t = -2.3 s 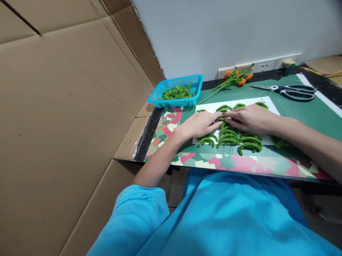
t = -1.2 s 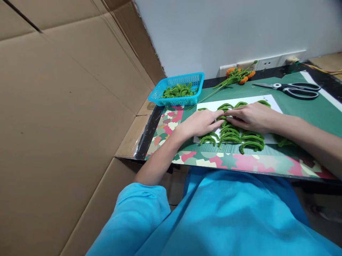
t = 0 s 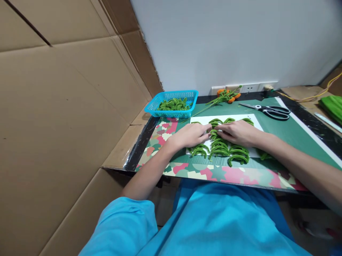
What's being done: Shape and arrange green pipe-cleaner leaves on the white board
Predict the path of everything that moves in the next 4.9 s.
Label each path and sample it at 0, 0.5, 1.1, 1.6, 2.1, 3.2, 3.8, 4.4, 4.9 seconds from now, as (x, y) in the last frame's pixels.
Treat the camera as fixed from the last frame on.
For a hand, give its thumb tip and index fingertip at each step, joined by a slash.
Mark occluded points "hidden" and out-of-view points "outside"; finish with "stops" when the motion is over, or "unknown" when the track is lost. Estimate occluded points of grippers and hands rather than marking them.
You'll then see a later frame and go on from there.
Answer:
green pipe-cleaner leaf: (213, 132) (213, 132) (213, 132) (213, 130) (215, 129) (217, 121) stops
left hand: (210, 135)/(208, 134) (209, 135)/(208, 134) (209, 135)/(208, 134) (209, 133)/(208, 135) (214, 132)/(211, 134) (218, 122)/(217, 124) (220, 123)/(219, 125) (221, 124)/(218, 122) (221, 121)/(215, 123)
right hand: (218, 133)/(215, 133) (218, 133)/(216, 133) (218, 133)/(217, 134) (218, 132)/(217, 133) (219, 131)/(216, 133) (219, 127)/(218, 125) (223, 125)/(221, 126) (222, 121)/(221, 122) (222, 126)/(219, 128)

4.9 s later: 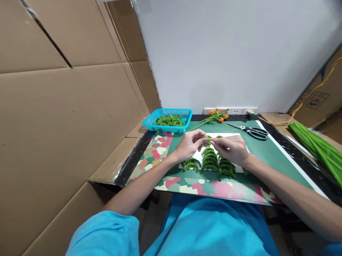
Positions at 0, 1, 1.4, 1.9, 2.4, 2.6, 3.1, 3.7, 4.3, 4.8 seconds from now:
green pipe-cleaner leaf: (209, 139) (208, 138) (207, 139) (209, 139) (210, 142) (209, 143) (210, 147) stops
left hand: (212, 139)/(207, 140) (213, 140)/(210, 141) (214, 142)/(209, 143) (214, 143)/(210, 144) (213, 146)/(210, 148) (213, 147)/(209, 149) (212, 149)/(208, 151) (211, 150)/(208, 153) (210, 150)/(208, 153) (210, 152)/(206, 155)
right hand: (213, 143)/(211, 145) (214, 143)/(208, 141) (215, 142)/(206, 137) (215, 142)/(207, 139) (214, 146)/(210, 147) (214, 147)/(210, 147) (213, 148)/(211, 150) (212, 150)/(212, 152) stops

